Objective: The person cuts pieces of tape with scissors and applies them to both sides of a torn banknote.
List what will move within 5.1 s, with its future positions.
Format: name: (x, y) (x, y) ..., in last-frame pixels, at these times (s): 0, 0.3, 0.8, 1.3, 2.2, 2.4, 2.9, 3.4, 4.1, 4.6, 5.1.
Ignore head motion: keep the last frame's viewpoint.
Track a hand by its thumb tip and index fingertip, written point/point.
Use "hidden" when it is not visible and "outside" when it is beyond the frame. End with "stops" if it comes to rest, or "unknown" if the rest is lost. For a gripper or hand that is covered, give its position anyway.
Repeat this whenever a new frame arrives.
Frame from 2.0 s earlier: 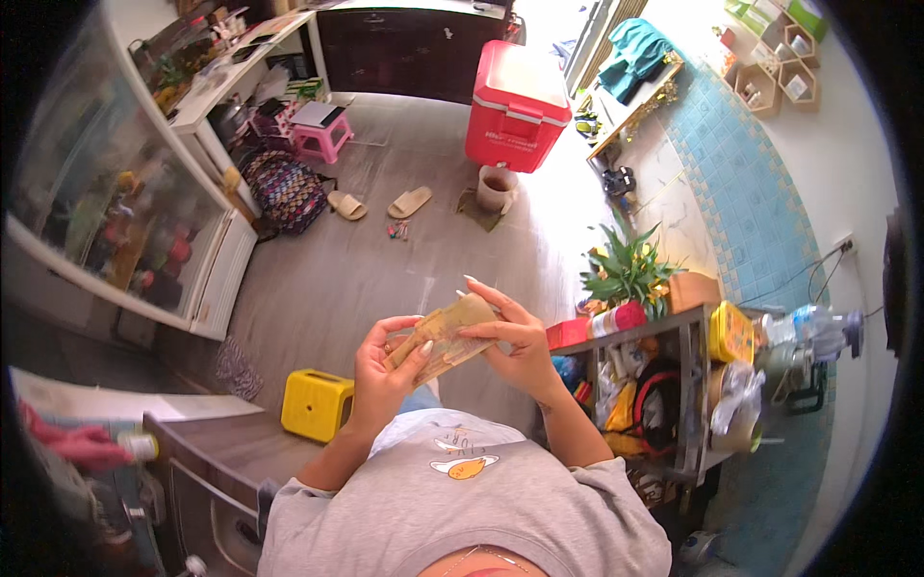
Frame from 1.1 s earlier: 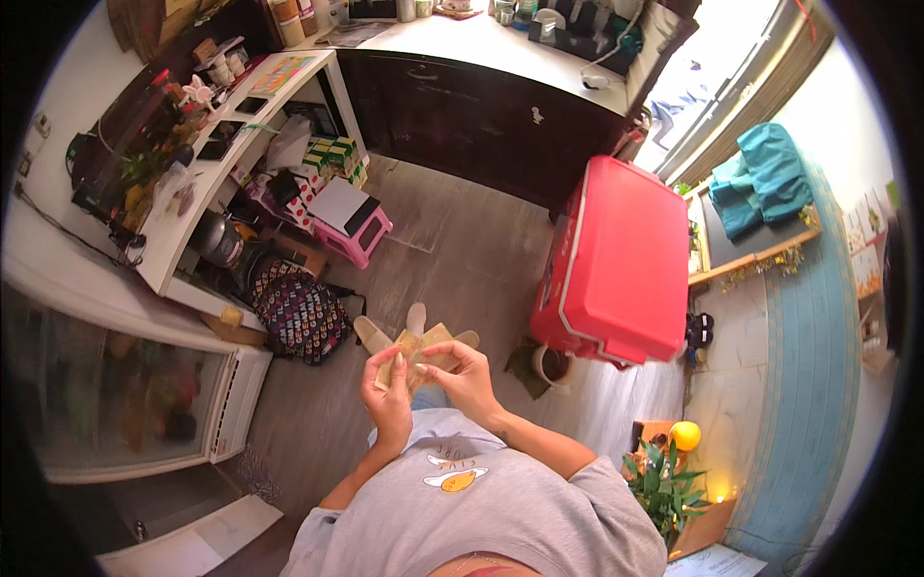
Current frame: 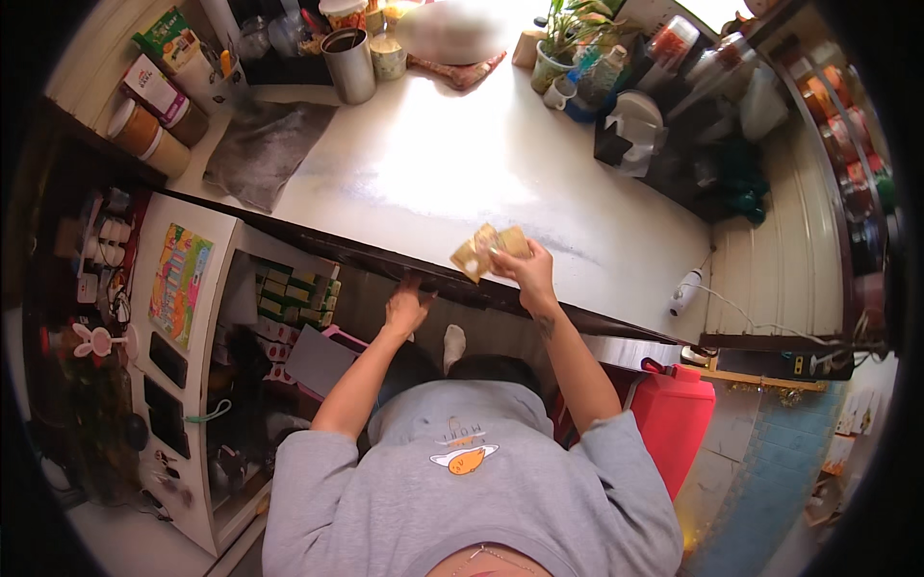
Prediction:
torn yellowish banknote: (488, 251) (457, 234) stops
roll of clear tape: hidden hidden hidden hidden (365, 302) (356, 309) (381, 309) (371, 275) (382, 277) (358, 283) (360, 286)
dark wooden drawer: (419, 274) (395, 288) (344, 262) stops
clear bag of snack sticks: hidden (339, 249) (339, 249) (338, 267) (332, 273) (326, 274) (336, 249) stops
round red-and-white patterned container: hidden (368, 245) (368, 245) (364, 270) (358, 275) (359, 240) stops
left hand: (433, 297)/(418, 277) (420, 335)/(408, 323) (358, 315)/(356, 311) (350, 290)/(320, 261) (317, 260)/(311, 249) (313, 260)/(309, 247) (349, 311)/(356, 275) (338, 261)/(368, 272) (347, 286)/(364, 264) (344, 283)/(360, 276) (344, 315)/(364, 281)
right hand: (494, 253)/(502, 244) (463, 234)/(478, 227) (466, 235)/(494, 224) (371, 315)/(371, 309) (389, 320)/(382, 311) (387, 320)/(381, 312) (419, 299)/(407, 302) (397, 303)/(411, 256) (426, 264)/(397, 261) (376, 296)/(399, 248) (368, 290)/(375, 256)

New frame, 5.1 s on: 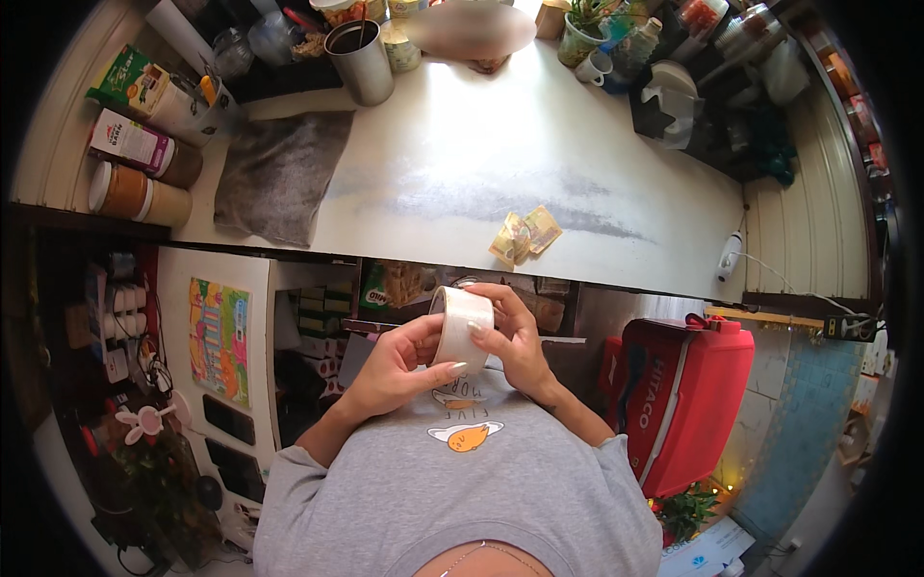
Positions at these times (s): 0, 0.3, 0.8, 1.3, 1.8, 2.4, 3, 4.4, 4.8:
roll of clear tape: (462, 329) (457, 335) (453, 337) (458, 335) (442, 369) (428, 383) (433, 392) (475, 340) (497, 300)
left hand: (458, 367)/(463, 321) (454, 352)/(460, 330) (442, 319)/(454, 305) (455, 342)/(455, 305) (435, 358)/(428, 368) (388, 320)/(404, 370) (412, 327)/(416, 377) (446, 255)/(454, 333) (468, 212)/(481, 298)
right hand: (473, 333)/(467, 291) (474, 315)/(458, 301) (467, 330)/(456, 296) (469, 311)/(462, 297) (484, 373)/(464, 313) (460, 374)/(449, 355) (469, 384)/(460, 369) (498, 307)/(490, 297) (516, 262)/(510, 258)

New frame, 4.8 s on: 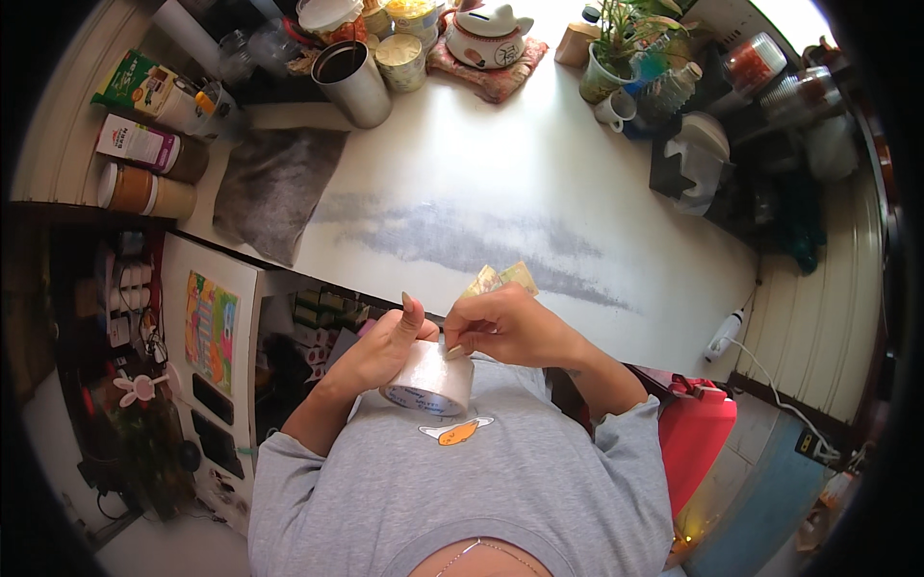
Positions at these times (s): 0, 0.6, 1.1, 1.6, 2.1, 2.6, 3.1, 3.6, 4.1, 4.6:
roll of clear tape: (429, 379) (376, 333) (328, 315) (316, 304) (325, 293) (327, 280) (326, 281) (329, 298) stops
left hand: (409, 297)/(424, 364) (361, 249)/(384, 322) (323, 232)/(330, 302) (313, 224)/(321, 295) (314, 211)/(326, 288) (326, 199)/(332, 277) (327, 202)/(328, 273) (325, 221)/(324, 290) stops
right hand: (458, 344)/(451, 341) (408, 303)/(404, 298) (367, 294)/(367, 284) (354, 282)/(349, 276) (364, 280)/(359, 268) (374, 263)/(362, 252) (367, 267)/(357, 253) (372, 290)/(361, 280) (373, 291)/(364, 282) (351, 289)/(348, 279)

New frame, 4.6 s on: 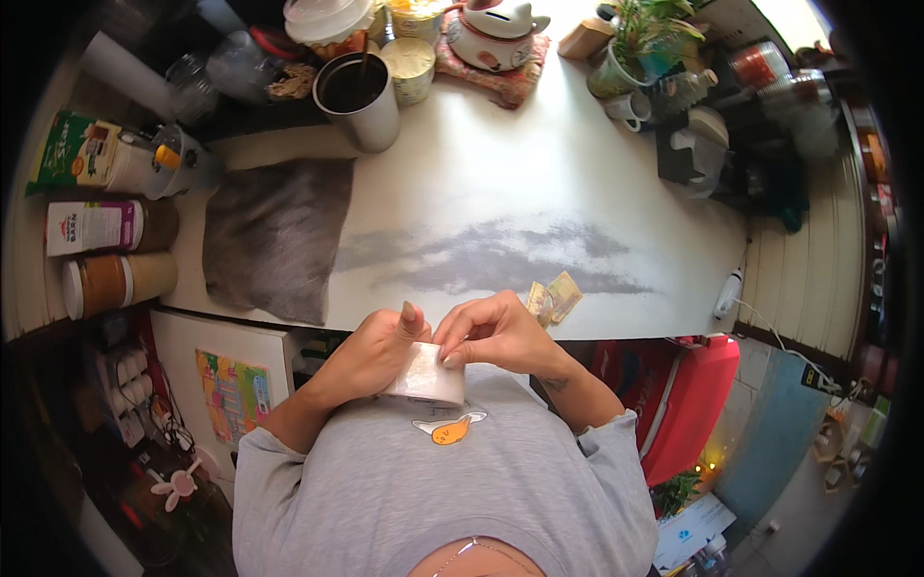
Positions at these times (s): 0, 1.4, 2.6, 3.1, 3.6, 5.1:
roll of clear tape: (426, 375) (431, 289) (419, 315) (391, 329) (368, 327) (409, 308)
red-handled scissors: (270, 43) (270, 43) (270, 43) (270, 43) hidden (510, 269)
left hand: (414, 305)/(412, 365) (465, 328)/(426, 246) (421, 326)/(410, 245) (380, 337)/(363, 256) (362, 338)/(337, 262) (405, 302)/(407, 251)
right hand: (446, 361)/(438, 351) (449, 252)/(454, 252) (413, 234)/(419, 236) (348, 236)/(351, 204) (262, 32)/(265, 24) (510, 315)/(521, 273)

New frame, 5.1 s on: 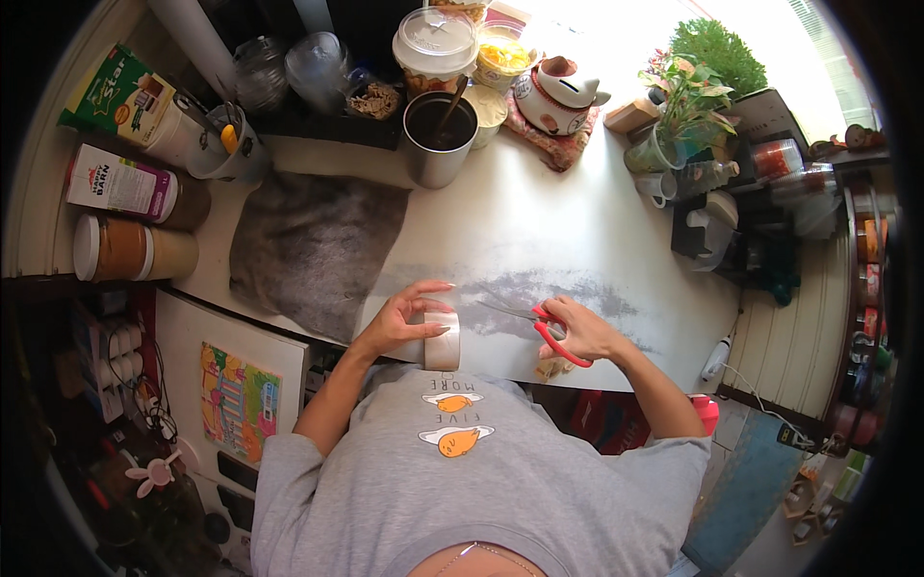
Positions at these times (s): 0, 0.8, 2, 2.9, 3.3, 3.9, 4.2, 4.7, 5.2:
red-handled scissors: (539, 319) (497, 307) (500, 306) (518, 266) stops
cut strip of clear tape: hidden hidden hidden (446, 298) (455, 301) (445, 296) (451, 282) (491, 276) (579, 332)
left hand: (439, 336)/(448, 288) (444, 330)/(455, 297) (439, 328)/(450, 298) (436, 317)/(446, 308) (438, 326)/(448, 298) (439, 329)/(446, 283) (437, 329)/(441, 280) (436, 329)/(439, 290) (430, 328)/(433, 294)
right hand: (535, 360)/(545, 323) (509, 348)/(519, 314) (507, 352)/(513, 306) (523, 288)/(537, 264) (467, 311)/(473, 298) (451, 298)/(451, 293) (458, 282)/(458, 276) (502, 276)/(497, 274) (582, 338)/(580, 342)

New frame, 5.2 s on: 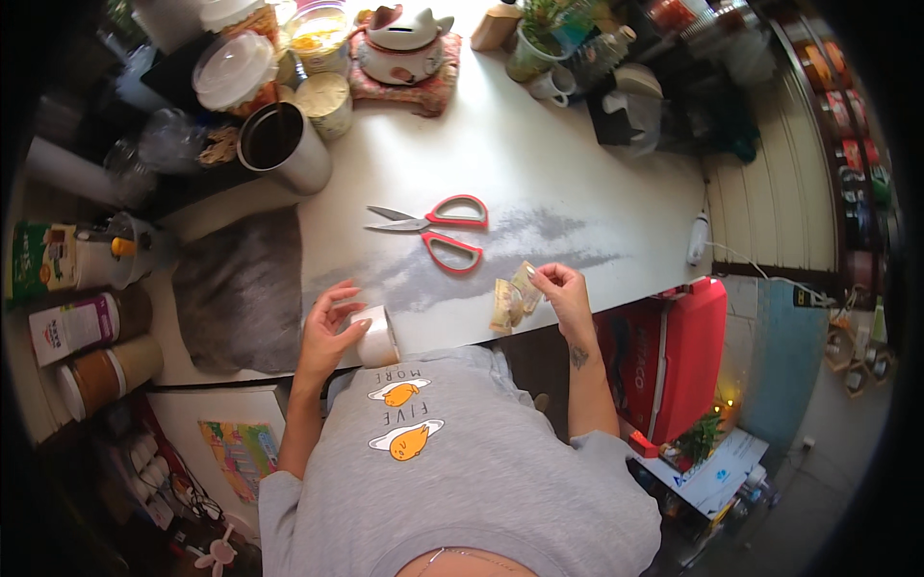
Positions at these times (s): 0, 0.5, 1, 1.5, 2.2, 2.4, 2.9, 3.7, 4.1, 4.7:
torn yellowish banknote: (515, 297) (521, 299) (526, 277) (528, 279) (537, 280) stops
cut strip of clear tape: (525, 268) (556, 257) (559, 224) (540, 218) (542, 224) (542, 222) (541, 222) (535, 221) (531, 224) (536, 235)
left hand: (366, 327)/(357, 292) (363, 318)/(358, 287) (499, 353)/(509, 309) (489, 321)/(501, 308) (493, 322)/(501, 299) (491, 322)/(502, 298) (489, 319)/(502, 286) stops
right hand: (531, 273)/(531, 278) (531, 295)/(563, 261) (529, 266)/(561, 228) (520, 266)/(548, 225) (518, 269)/(553, 234) (517, 268)/(552, 233) (517, 268)/(550, 232) (513, 267)/(544, 231) (510, 272)/(541, 233) (511, 284)/(547, 244)

